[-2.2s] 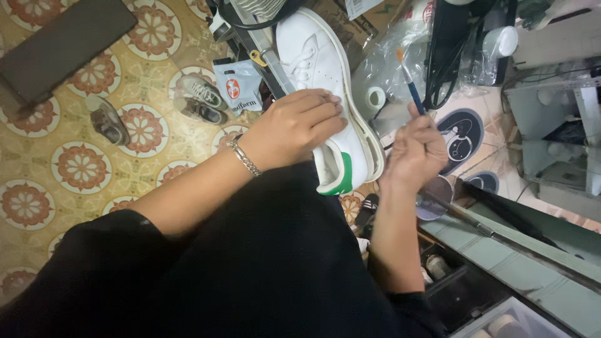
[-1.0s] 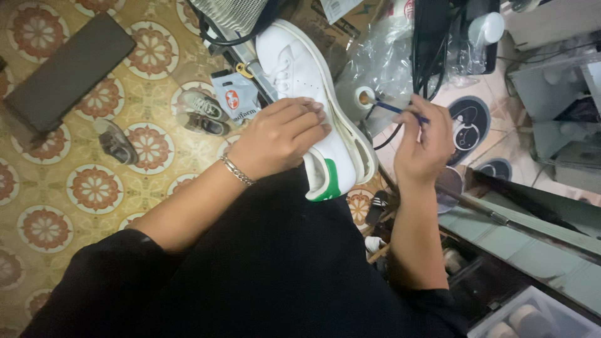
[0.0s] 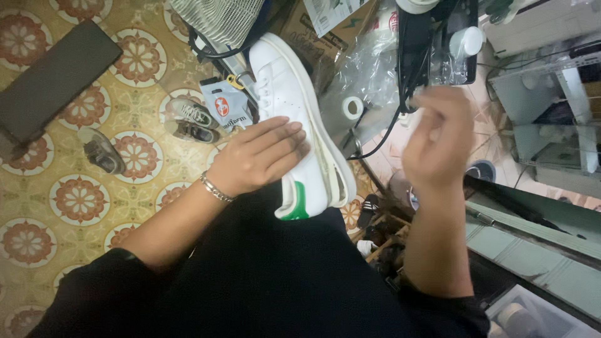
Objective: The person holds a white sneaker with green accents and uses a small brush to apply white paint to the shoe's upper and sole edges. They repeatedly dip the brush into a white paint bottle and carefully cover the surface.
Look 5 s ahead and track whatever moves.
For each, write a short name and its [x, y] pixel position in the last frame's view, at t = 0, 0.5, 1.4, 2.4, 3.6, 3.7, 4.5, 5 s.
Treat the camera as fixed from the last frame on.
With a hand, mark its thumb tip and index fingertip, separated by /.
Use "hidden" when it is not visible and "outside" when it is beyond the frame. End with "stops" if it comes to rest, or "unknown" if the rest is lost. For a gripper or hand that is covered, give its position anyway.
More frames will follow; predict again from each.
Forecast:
white sneaker with green heel: [300, 127] [270, 155] [256, 162] [270, 156] [271, 151] [271, 151] [251, 156] [249, 152]
small blue-handled paintbrush: [401, 113] [409, 111] [499, 119] hidden hidden hidden hidden hidden
white plastic bottle: [347, 115] [332, 115] [355, 109] [339, 148] [339, 147] [339, 147] [336, 89] [322, 124]
left hand: [306, 145]/[297, 151] [272, 171]/[275, 169] [251, 178]/[262, 166] [272, 161]/[272, 164] [271, 164]/[282, 161] [272, 165]/[282, 161] [242, 168]/[257, 159] [247, 158]/[253, 160]
right hand: [418, 105]/[419, 94] [343, 117]/[348, 95] [373, 126]/[381, 79] [361, 188]/[380, 177] [435, 230]/[443, 218] [357, 206]/[393, 183] [381, 153]/[399, 133] [353, 176]/[377, 173]

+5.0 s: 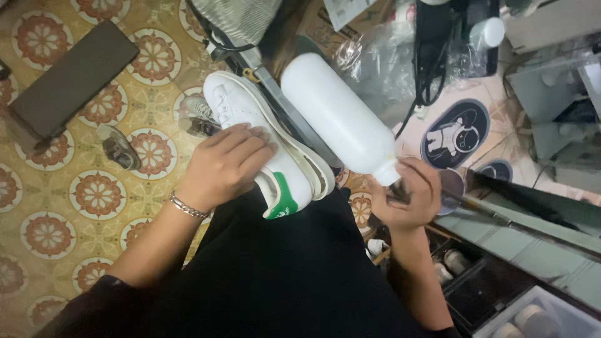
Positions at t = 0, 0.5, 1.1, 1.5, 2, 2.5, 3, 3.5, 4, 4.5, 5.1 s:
white sneaker with green heel: [266, 143] [279, 141] [279, 144] [271, 152] [276, 180] [281, 237] [272, 260] [293, 266] [302, 262] [292, 242] [246, 231]
small blue-handled paintbrush: hidden hidden [439, 213] [460, 245] [415, 207] [396, 191] [417, 204] [443, 196] [429, 187] [398, 268] [314, 264]
white plastic bottle: [338, 116] [348, 129] [354, 138] stops
left hand: [264, 148]/[269, 151] [275, 151]/[281, 147] [268, 156]/[283, 148] [252, 159]/[277, 158] [265, 191]/[281, 184] [279, 247]/[287, 242] [272, 267]/[276, 263] [301, 275]/[301, 266] [314, 276]/[316, 264] [302, 258]/[304, 256] [263, 255]/[255, 259]
right hand: [369, 168]/[394, 165] [378, 182]/[412, 173] [458, 222]/[461, 198] [502, 281]/[500, 263] [457, 240]/[463, 226] [397, 191]/[407, 199] [449, 228]/[450, 227] [472, 213]/[475, 211] [459, 200]/[459, 201] [427, 285]/[437, 291] [335, 285]/[342, 289]

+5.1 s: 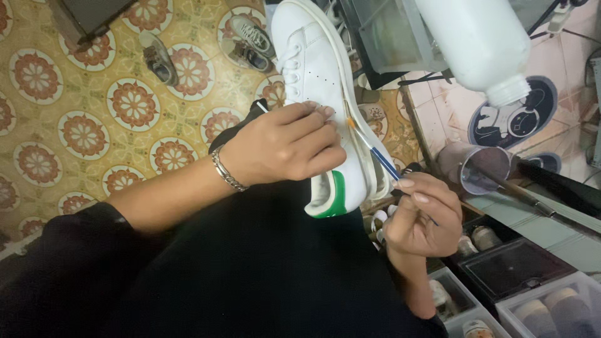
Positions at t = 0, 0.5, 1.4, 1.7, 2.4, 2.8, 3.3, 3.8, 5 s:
white sneaker with green heel: [327, 105] [321, 102] [314, 108] [312, 105] [313, 109] [319, 114] [317, 122] [320, 122] [330, 123]
small blue-handled paintbrush: [387, 166] [379, 160] [405, 177] [396, 186] [517, 170] [534, 146] [514, 109] [515, 114] [527, 125]
left hand: [341, 136]/[328, 142] [339, 138]/[328, 138] [333, 146]/[324, 145] [332, 143]/[324, 143] [328, 131]/[319, 144] [329, 139]/[327, 142] [326, 143]/[326, 144] [328, 142]/[328, 143] [334, 145]/[346, 141]
right hand: [409, 191]/[416, 196] [397, 190]/[398, 204] [436, 209]/[441, 208] [426, 218]/[432, 209] [552, 209]/[562, 196] [557, 180]/[568, 164] [535, 130]/[526, 113] [545, 137]/[549, 122] [560, 156]/[578, 147]

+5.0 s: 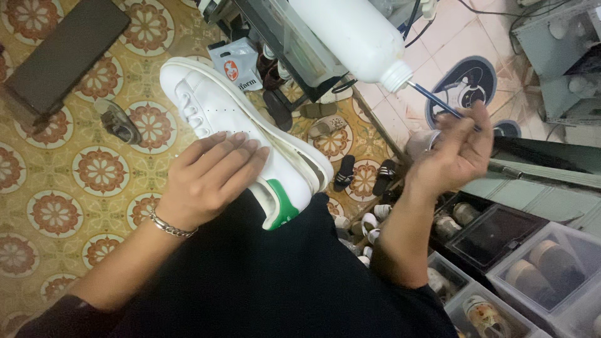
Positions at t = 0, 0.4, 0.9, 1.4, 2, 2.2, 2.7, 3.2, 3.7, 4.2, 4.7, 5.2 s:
white sneaker with green heel: [245, 139] [252, 137] [251, 133] [243, 123] [230, 121] [234, 120] [233, 122] [227, 120] [223, 120] [218, 120] [232, 127] [238, 136]
small blue-handled paintbrush: [435, 100] [455, 114] [444, 117] [378, 172] [347, 183] [336, 171] [339, 170] [343, 178] [348, 181] [350, 187] [448, 133] [410, 89]
left hand: [256, 157]/[264, 151] [259, 156]/[277, 152] [267, 155]/[279, 152] [272, 145]/[257, 158] [261, 140]/[250, 150] [262, 141]/[255, 149] [262, 143]/[254, 152] [258, 140]/[248, 151] [254, 135]/[241, 149] [244, 133]/[234, 140] [242, 143]/[248, 144] [247, 149]/[252, 149]
right hand: [467, 119]/[480, 107] [488, 136]/[500, 124] [477, 141]/[485, 133] [435, 205]/[432, 192] [391, 208]/[394, 206] [380, 192]/[379, 196] [382, 192]/[385, 194] [389, 194]/[396, 199] [392, 191]/[405, 198] [396, 193]/[407, 200] [487, 165]/[481, 159] [431, 105]/[429, 100]

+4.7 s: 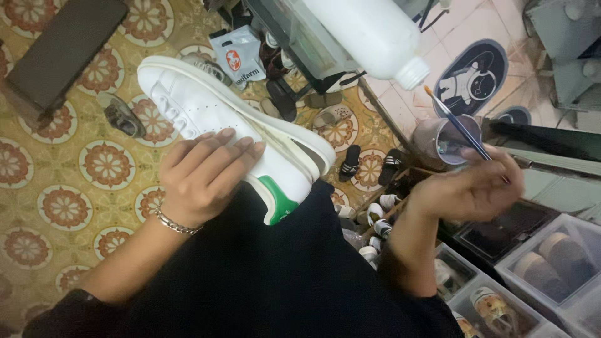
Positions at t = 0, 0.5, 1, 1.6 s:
white sneaker with green heel: [239, 131] [245, 141] stops
small blue-handled paintbrush: [464, 132] [423, 86] [423, 86] [435, 93]
left hand: [249, 148]/[256, 149] [255, 153]/[260, 154] stops
right hand: [504, 167]/[499, 160] [446, 103]/[444, 97] [450, 92]/[450, 87] [466, 105]/[464, 103]

